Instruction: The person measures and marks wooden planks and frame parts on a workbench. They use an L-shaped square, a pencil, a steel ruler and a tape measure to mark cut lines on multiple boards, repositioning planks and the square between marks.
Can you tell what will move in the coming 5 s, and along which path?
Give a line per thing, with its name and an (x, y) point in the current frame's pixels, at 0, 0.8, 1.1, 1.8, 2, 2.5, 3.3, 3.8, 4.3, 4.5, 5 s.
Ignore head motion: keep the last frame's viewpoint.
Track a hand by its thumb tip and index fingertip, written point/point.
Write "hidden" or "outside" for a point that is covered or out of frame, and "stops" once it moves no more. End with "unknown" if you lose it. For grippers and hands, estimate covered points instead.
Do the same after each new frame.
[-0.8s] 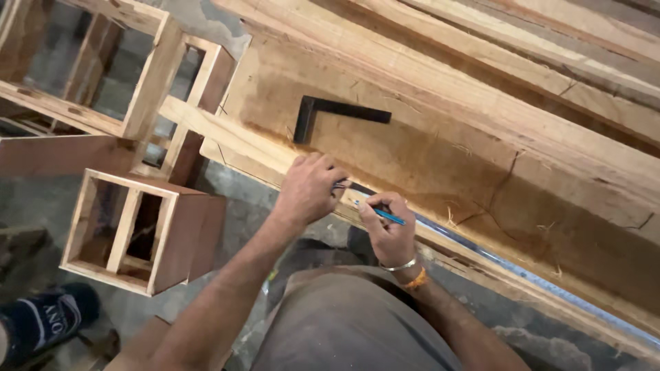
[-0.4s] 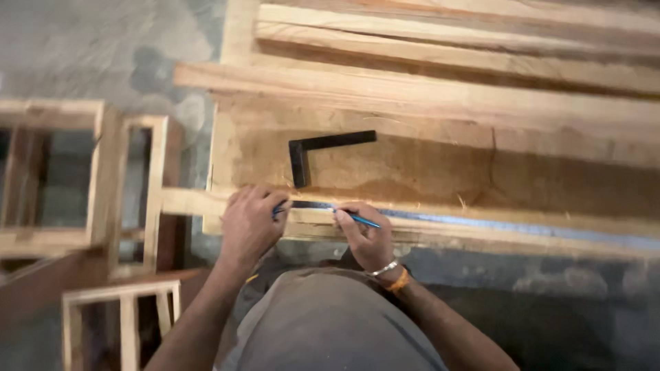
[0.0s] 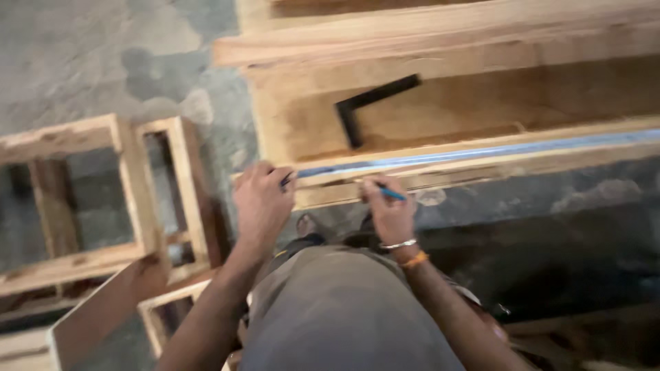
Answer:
blue tape measure: (286, 180) (249, 181) (248, 179) (249, 180) (247, 181) (247, 181) (247, 179) (283, 164) (323, 144) (327, 136) (321, 120)
blue pencil: (388, 192) (329, 179) (331, 182) (332, 179) (333, 178) (332, 176) (331, 176) (342, 177) (414, 149) (415, 143) (394, 151)
left hand: (294, 179)/(289, 176) (263, 182)/(260, 178) (262, 182)/(259, 178) (262, 183)/(259, 178) (262, 183)/(258, 179) (262, 184)/(257, 180) (261, 183)/(256, 177) (297, 165)/(291, 159) (339, 147)/(331, 148) (343, 139)/(334, 138) (344, 119)/(324, 113)
right hand: (369, 184)/(365, 183) (313, 176)/(315, 173) (313, 176)/(314, 174) (316, 177)/(316, 175) (316, 176)/(316, 173) (315, 177)/(314, 175) (312, 175)/(312, 172) (332, 168)/(323, 163) (405, 138)/(398, 132) (404, 131)/(397, 129) (385, 150)/(379, 139)

